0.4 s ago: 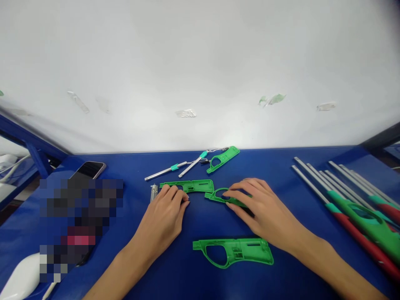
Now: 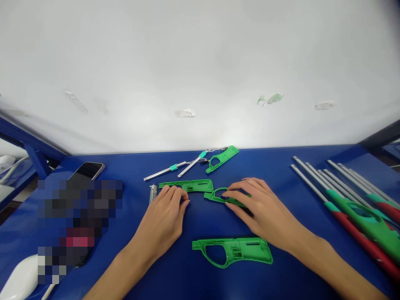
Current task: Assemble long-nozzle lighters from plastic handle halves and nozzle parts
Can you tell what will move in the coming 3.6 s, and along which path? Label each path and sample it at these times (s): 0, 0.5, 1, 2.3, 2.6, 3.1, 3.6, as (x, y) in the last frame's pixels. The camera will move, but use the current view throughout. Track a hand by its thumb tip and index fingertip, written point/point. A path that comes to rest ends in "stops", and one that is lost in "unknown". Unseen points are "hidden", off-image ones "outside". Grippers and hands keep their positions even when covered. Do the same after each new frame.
metal nozzle tube with teal collar: (199, 158) (199, 158) (199, 158) (198, 160) (204, 144) (239, 215) (221, 232)
left hand: (184, 199)/(187, 205) (185, 199)/(187, 206) (188, 200)/(189, 206) (198, 212)/(197, 208) (194, 206)/(190, 201) (163, 200)/(178, 194) (214, 235)/(227, 222)
right hand: (230, 203)/(223, 197) (230, 203)/(222, 197) (230, 203)/(222, 197) (202, 162)/(198, 152) (212, 149)/(209, 138) (268, 219)/(246, 206) (239, 237)/(220, 223)

